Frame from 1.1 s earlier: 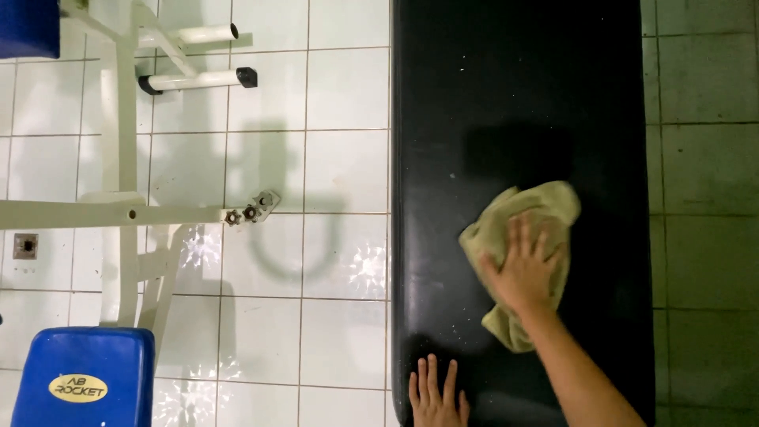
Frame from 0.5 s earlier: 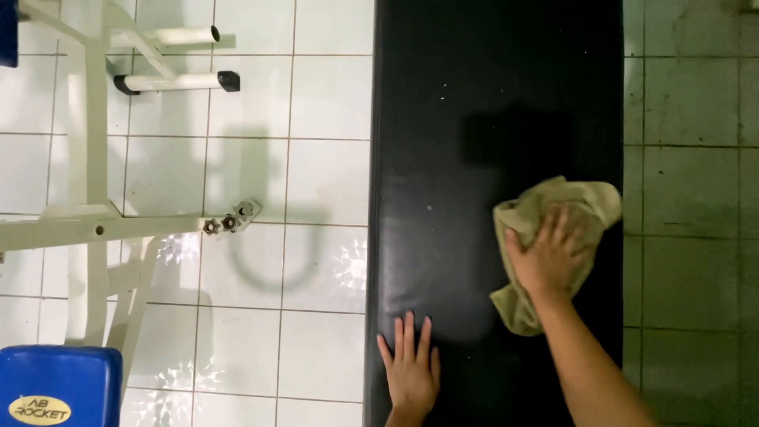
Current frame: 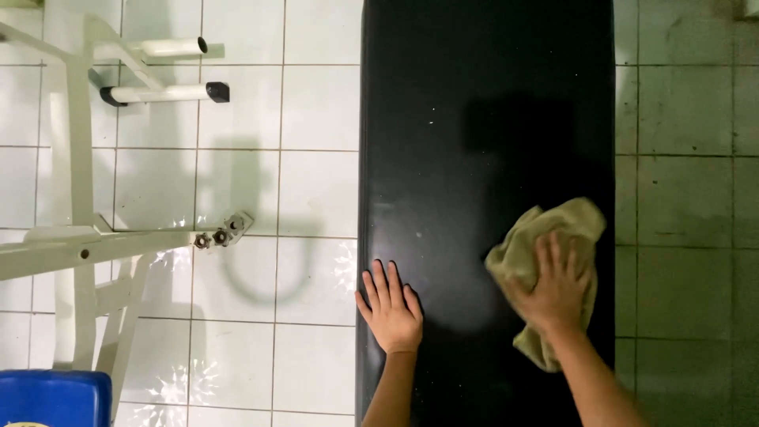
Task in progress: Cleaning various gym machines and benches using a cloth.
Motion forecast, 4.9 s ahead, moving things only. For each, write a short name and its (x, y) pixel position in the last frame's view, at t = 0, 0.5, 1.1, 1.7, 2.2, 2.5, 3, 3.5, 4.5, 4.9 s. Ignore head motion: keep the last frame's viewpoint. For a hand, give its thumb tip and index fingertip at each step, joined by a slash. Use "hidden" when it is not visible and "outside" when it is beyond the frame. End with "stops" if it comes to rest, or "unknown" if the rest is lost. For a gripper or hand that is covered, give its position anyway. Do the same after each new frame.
olive-green cleaning cloth: (549, 273) (465, 253) (437, 205) (455, 153) (466, 158) (422, 166) (452, 186) (467, 263) (477, 341) outside
left hand: (406, 289)/(389, 264) (406, 292)/(388, 266) (409, 293)/(392, 267) (411, 294)/(394, 270) (411, 294)/(397, 271) (412, 294)/(396, 271) (413, 288)/(398, 262) (412, 302)/(392, 275) outside outside
right hand: (505, 277)/(541, 237) (443, 282)/(438, 237) (408, 231)/(410, 186) (425, 168)/(433, 127) (453, 183)/(437, 147) (399, 185)/(396, 144) (433, 205)/(427, 166) (449, 280)/(443, 243) (445, 340)/(464, 303) outside

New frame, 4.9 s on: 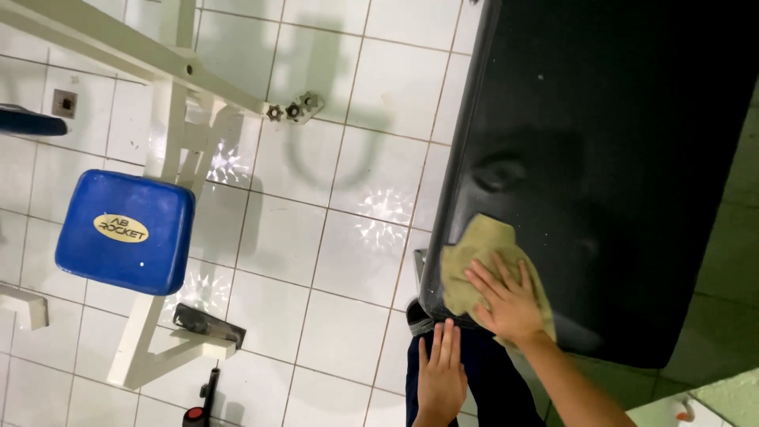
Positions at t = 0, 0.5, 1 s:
olive-green cleaning cloth: (491, 275) (492, 281) (453, 334)
left hand: (462, 366)/(454, 329) (446, 397)/(440, 363) (429, 382)/(408, 349)
right hand: (474, 301)/(466, 268) (475, 294)/(472, 264) (473, 369)/(461, 337)

